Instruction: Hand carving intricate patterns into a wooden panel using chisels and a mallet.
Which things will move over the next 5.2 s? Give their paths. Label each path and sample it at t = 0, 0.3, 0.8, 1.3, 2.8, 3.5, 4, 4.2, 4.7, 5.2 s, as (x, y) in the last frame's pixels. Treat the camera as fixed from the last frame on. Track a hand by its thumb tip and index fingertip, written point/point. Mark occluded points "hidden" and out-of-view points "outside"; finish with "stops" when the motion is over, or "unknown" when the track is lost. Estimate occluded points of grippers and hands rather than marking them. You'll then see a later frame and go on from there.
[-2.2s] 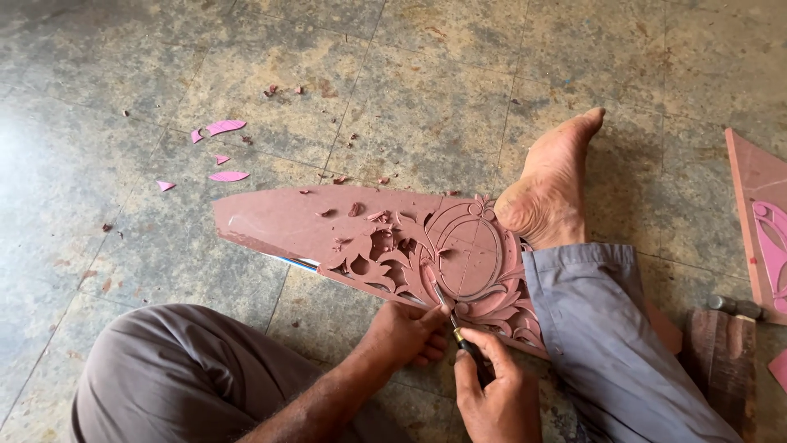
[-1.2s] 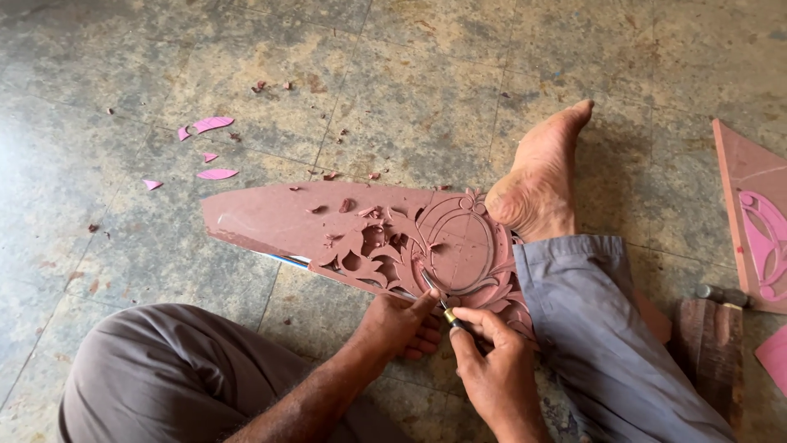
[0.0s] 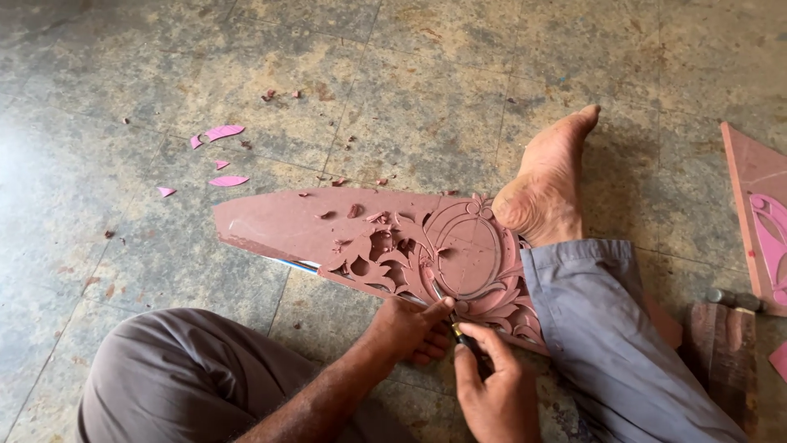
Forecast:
black-handled chisel with brass ferrule: (457, 330) (458, 327) (463, 317) (452, 341) (444, 328) (447, 343) (450, 346) (447, 334) (447, 347) (444, 338)
left hand: (449, 301)/(446, 331) (451, 300)/(449, 331) (452, 296)/(447, 329) (448, 313)/(446, 328) (439, 299)/(443, 326) (442, 310)/(445, 330) (446, 315)/(444, 333) (442, 305)/(444, 332) (441, 315)/(442, 331) (442, 314)/(445, 332)
right hand: (459, 347)/(460, 327) (465, 342)/(466, 322) (469, 333)/(464, 317) (454, 356)/(459, 339) (444, 343)/(449, 326) (446, 357)/(454, 337) (451, 365)/(458, 340) (446, 352)/(453, 333) (449, 361)/(451, 340) (445, 359)/(450, 339)

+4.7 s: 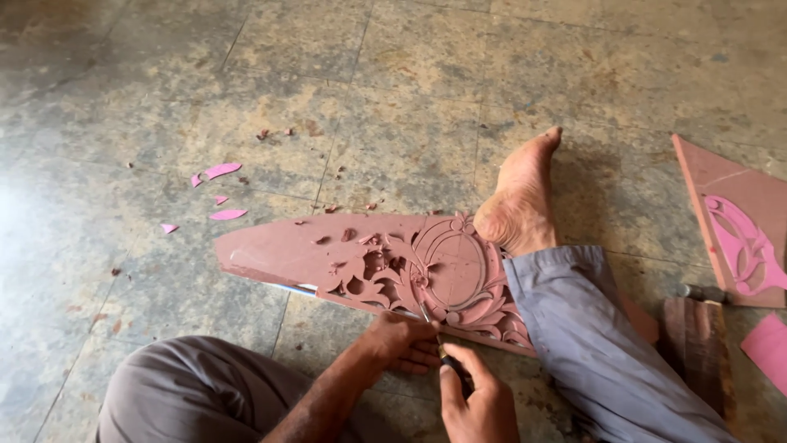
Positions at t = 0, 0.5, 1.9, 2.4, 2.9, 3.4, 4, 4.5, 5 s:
black-handled chisel with brass ferrule: (441, 351) (438, 343) (454, 350) (444, 333) (455, 347) (453, 344) (441, 338) (444, 343) (446, 352)
left hand: (434, 321)/(436, 338) (435, 320)/(440, 339) (439, 316)/(436, 335) (427, 299)/(437, 337) (439, 310)/(436, 336) (436, 306)/(439, 337) (434, 307)/(438, 336) (434, 307)/(436, 338) (433, 313)/(436, 337)
right hand: (444, 364)/(445, 343) (441, 362)/(444, 343) (461, 364)/(458, 344) (449, 348)/(447, 329) (465, 359)/(461, 339) (458, 355)/(456, 334) (447, 354)/(445, 339) (448, 354)/(450, 338) (451, 362)/(450, 341)

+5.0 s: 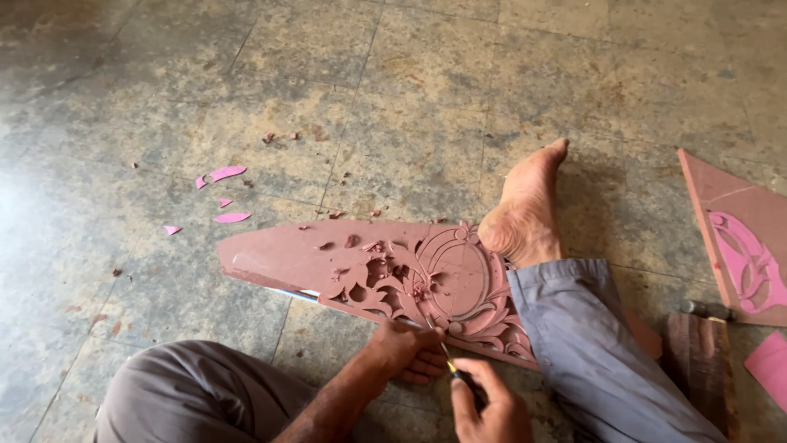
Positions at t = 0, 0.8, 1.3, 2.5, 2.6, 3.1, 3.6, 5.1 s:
black-handled chisel with brass ferrule: (451, 367) (469, 349) (456, 355) (445, 353) (445, 355) (448, 365) (444, 357) (443, 354)
left hand: (439, 327)/(441, 350) (401, 299)/(395, 310) (438, 344)/(426, 358) (437, 329)/(440, 353) (435, 330)/(440, 356) (440, 340)/(442, 356) (436, 331)/(441, 355) (437, 331)/(444, 358)
right hand: (456, 378)/(456, 356) (474, 367)/(476, 348) (467, 374)/(466, 351) (453, 373)/(453, 354) (449, 370)/(448, 351) (454, 377)/(453, 357) (449, 372)/(450, 353) (446, 370)/(444, 353)

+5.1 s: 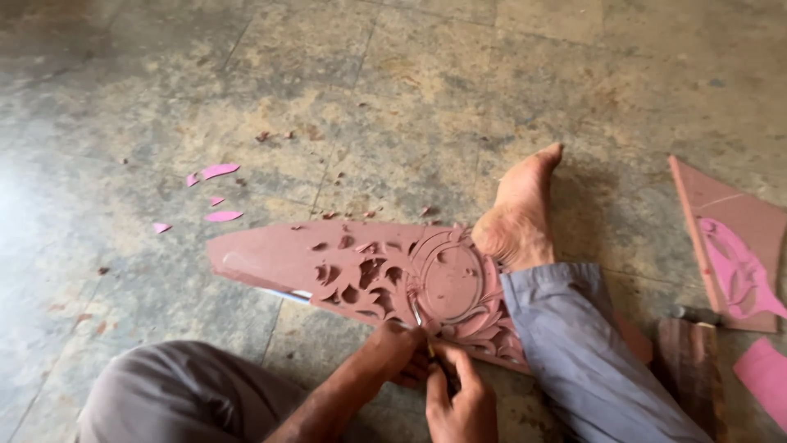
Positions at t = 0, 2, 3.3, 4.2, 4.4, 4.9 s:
black-handled chisel with brass ferrule: (430, 351) hidden (426, 345) (423, 349) (422, 343) (447, 324)
left hand: (425, 328)/(432, 355) (417, 312)/(412, 327) (418, 315)/(411, 331) (416, 318)/(409, 333) (415, 321)/(408, 334) (404, 339)/(407, 298)

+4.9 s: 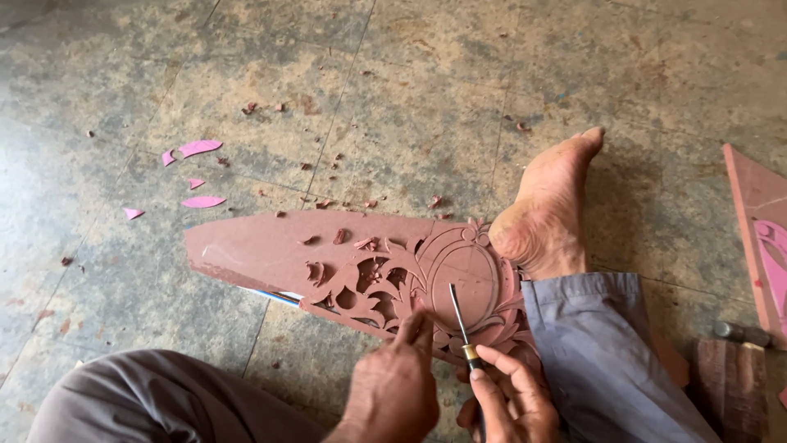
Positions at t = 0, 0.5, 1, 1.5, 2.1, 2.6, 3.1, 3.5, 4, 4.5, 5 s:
black-handled chisel with brass ferrule: (470, 352) (452, 377) (438, 360) (438, 362) (449, 367) (454, 375) (468, 363) (484, 368) (501, 385) (480, 352) (480, 352)
left hand: (419, 370)/(425, 320) (441, 354)/(433, 363) (439, 339)/(428, 365) (432, 345)/(428, 363) (445, 349)/(437, 363) (448, 355)/(439, 370) (447, 343)/(439, 359) (414, 315)/(419, 300) (411, 357)/(416, 332) (407, 325)/(420, 304) (559, 393)/(579, 407)
right hand: (475, 376)/(479, 352) (460, 392)/(458, 369) (446, 383)/(443, 356) (443, 386)/(441, 363) (456, 392)/(453, 366) (463, 396)/(462, 366) (474, 386)/(470, 365) (495, 408)/(494, 385) (501, 439)/(520, 413) outside outside

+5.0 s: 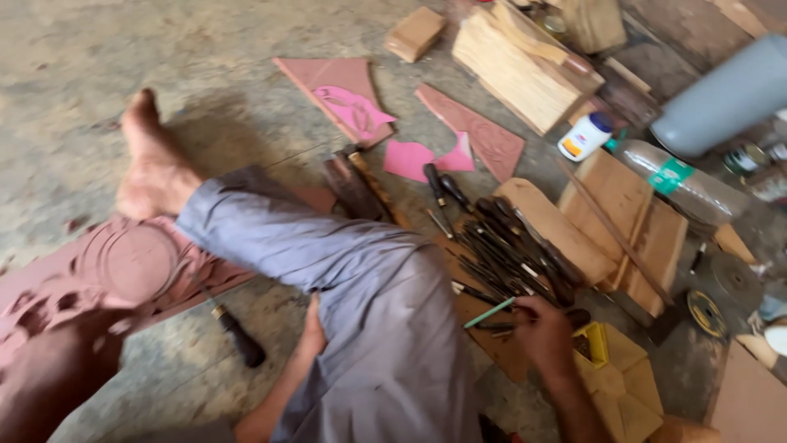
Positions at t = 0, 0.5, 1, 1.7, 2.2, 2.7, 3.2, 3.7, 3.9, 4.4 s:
right hand: (519, 307)/(520, 296) (480, 279)/(488, 265) (485, 276)/(488, 266) (518, 270)/(515, 261) (526, 260)/(525, 254) (527, 311)/(527, 294) (546, 295)/(544, 287) (541, 292)/(540, 288) (552, 291)/(551, 286) (535, 301)/(533, 298)

